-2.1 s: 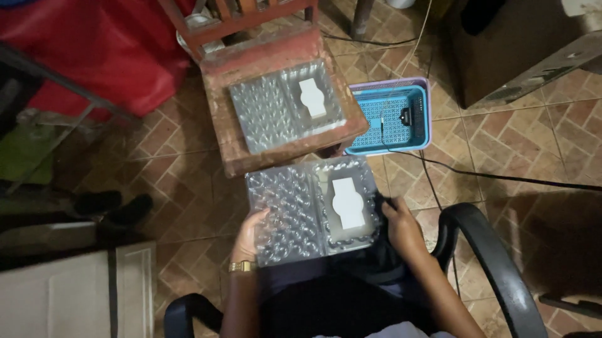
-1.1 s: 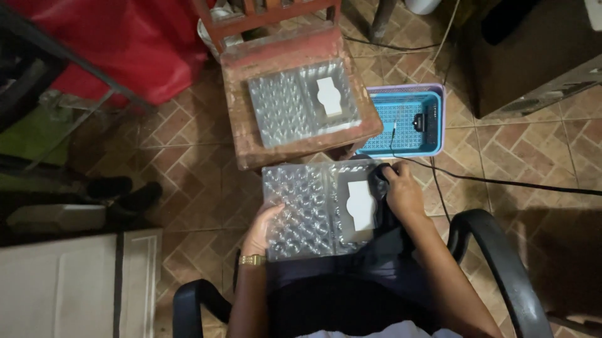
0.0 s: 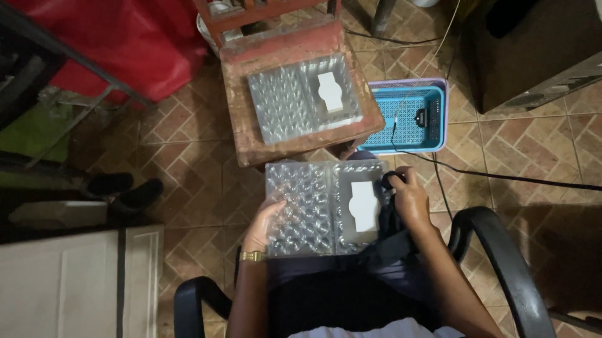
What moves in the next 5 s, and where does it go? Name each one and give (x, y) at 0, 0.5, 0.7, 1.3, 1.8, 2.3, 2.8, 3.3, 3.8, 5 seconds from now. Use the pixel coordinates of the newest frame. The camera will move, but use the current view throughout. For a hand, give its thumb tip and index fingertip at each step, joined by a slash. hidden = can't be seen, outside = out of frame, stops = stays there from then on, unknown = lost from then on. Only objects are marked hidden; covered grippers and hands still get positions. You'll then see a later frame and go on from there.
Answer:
clear plastic egg carton with white label: (330, 208) (323, 201) (324, 201) (326, 202) (325, 196) (326, 196) (326, 197) (323, 198) (325, 199) (328, 197)
black cloth: (391, 230) (400, 233) (400, 232) (394, 236) (401, 236) (390, 239) (399, 241) (388, 242) (395, 245) (380, 250)
left hand: (291, 201)/(288, 198) (280, 200)/(282, 201) (281, 199)/(284, 198) (280, 202)/(281, 199) (281, 197)/(283, 194) (280, 198)/(280, 194) (281, 199)/(279, 195) (277, 199)/(278, 195) (280, 200)/(279, 196) (286, 197)/(283, 193)
right hand: (401, 186)/(389, 181) (418, 188)/(410, 186) (412, 187)/(403, 186) (395, 186)/(383, 180) (417, 198)/(407, 198) (381, 200)/(383, 192) (401, 197)/(403, 190) (382, 206)/(384, 201) (403, 207)/(404, 205) (389, 229)/(389, 224)

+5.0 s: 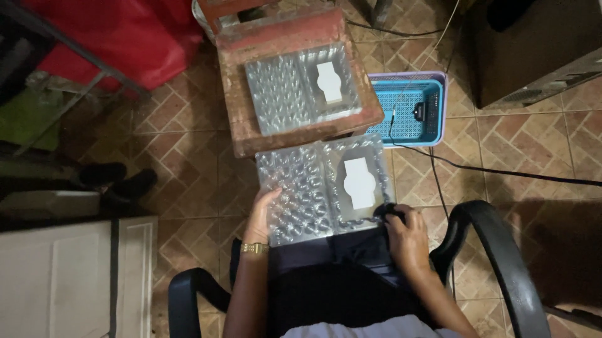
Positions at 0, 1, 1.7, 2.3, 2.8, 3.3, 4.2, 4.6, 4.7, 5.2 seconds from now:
black cloth: (376, 244) (368, 244) (374, 240) (369, 241) (359, 246) (355, 248) (391, 224) (401, 242) (402, 241) (362, 231)
left hand: (283, 190)/(280, 186) (274, 191)/(274, 188) (282, 190)/(279, 187) (282, 190)/(278, 188) (283, 190)/(280, 187) (283, 188)/(279, 187) (292, 190)/(290, 190) stops
right hand: (386, 223)/(387, 218) (380, 229)/(372, 214) (388, 210)/(375, 205) (378, 214)/(364, 214) (362, 218)/(348, 219) (357, 222)/(343, 223) (342, 189)/(334, 180) (358, 229)/(344, 216) (356, 225)/(344, 213) (337, 171)/(330, 161)

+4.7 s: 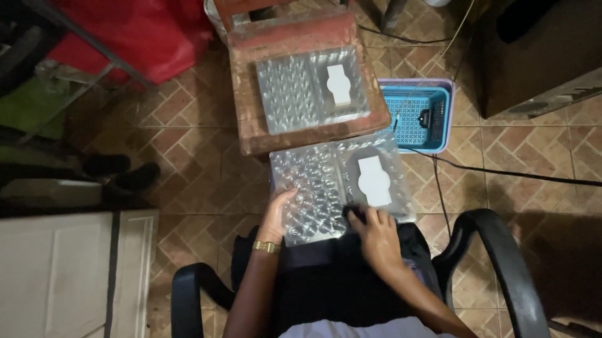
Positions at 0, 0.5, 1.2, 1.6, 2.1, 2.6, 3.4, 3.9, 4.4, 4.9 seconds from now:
clear plastic egg carton with white label: (340, 188) (341, 196) (366, 192) (363, 191) (367, 191) (371, 199) (370, 199) (371, 199) (370, 199) (375, 204)
black cloth: (406, 244) (366, 232) (406, 237) (403, 234) (397, 221) (382, 220) (380, 220) (379, 220) (376, 223) (381, 225)
left hand: (296, 190)/(296, 188) (298, 193)/(296, 190) (322, 192)/(325, 188) (323, 188)/(318, 191) (330, 193)/(320, 196) (331, 196)/(328, 188) (329, 196)/(324, 188) (333, 198)/(329, 192) (332, 197)/(327, 190) (336, 196)/(332, 188)
right hand: (360, 226)/(349, 213) (344, 171)/(338, 161) (423, 221)/(419, 208) (412, 210)/(411, 210) (395, 184)/(393, 173) (371, 165)/(358, 168) (374, 169)/(359, 169) (359, 164)/(344, 168) (358, 179)/(346, 171) (361, 170)/(351, 170)

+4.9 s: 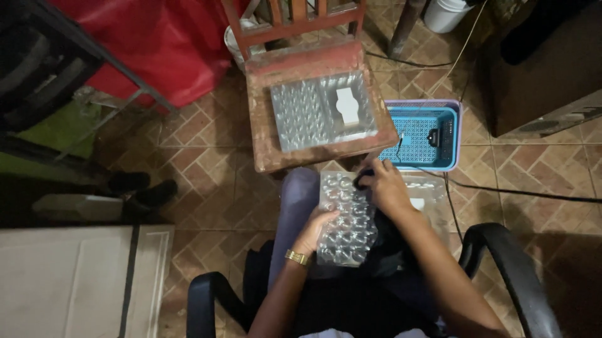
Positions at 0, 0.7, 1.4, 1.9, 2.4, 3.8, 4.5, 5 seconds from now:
right hand: (369, 185)/(360, 186) (364, 179)/(363, 173) (348, 180)/(345, 181) (349, 182)/(346, 184) (356, 174)/(346, 184) (353, 178)/(340, 178) (359, 200)/(365, 195) (366, 195)/(370, 194)

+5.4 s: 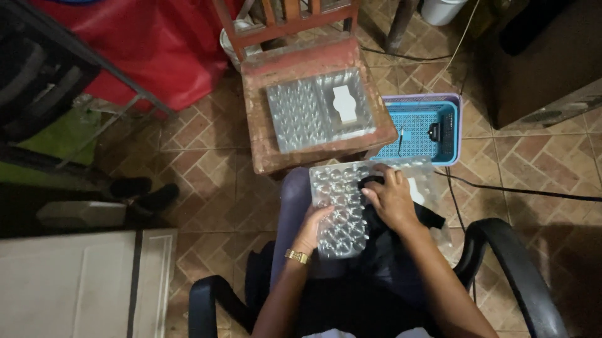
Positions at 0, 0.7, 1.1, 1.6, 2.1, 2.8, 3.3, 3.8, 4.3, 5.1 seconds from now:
black cloth: (385, 234) (383, 231) (386, 230) (386, 238) (384, 236) (389, 228) (405, 214) stops
right hand: (363, 191)/(367, 188) (362, 190)/(365, 187) (371, 185)/(371, 185) (350, 195)/(358, 193) (348, 195)/(354, 192) (368, 186)/(369, 183) (334, 202)/(340, 194) (332, 202)/(341, 195) (334, 200)/(344, 192) (340, 195)/(345, 194)

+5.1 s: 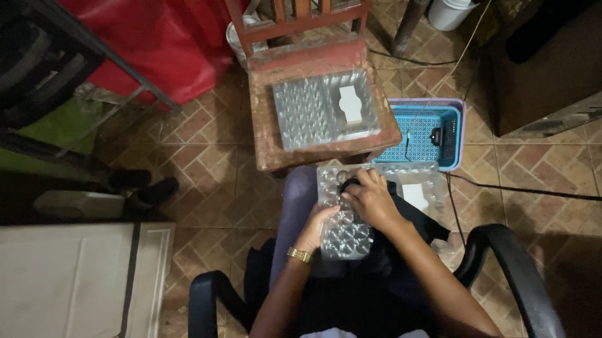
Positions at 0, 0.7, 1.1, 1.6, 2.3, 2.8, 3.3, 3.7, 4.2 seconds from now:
black cloth: (412, 218) (405, 214) (403, 214) (404, 215) (405, 215) (403, 215) (385, 226) (418, 249) (420, 238)
left hand: (343, 206)/(340, 197) (340, 217)/(346, 214) (340, 211)/(344, 206) (341, 216)/(347, 213) (342, 216)/(346, 211) (342, 211)/(342, 202) (339, 201)/(334, 197) (323, 200)/(327, 191) (328, 198)/(329, 197)
right hand: (344, 196)/(348, 195) (326, 202)/(337, 197) (326, 204)/(336, 198) (327, 204)/(338, 198) (325, 205)/(336, 197) (326, 207)/(336, 200) (386, 193)/(386, 191) (480, 240)/(465, 230) (357, 227)/(367, 218)

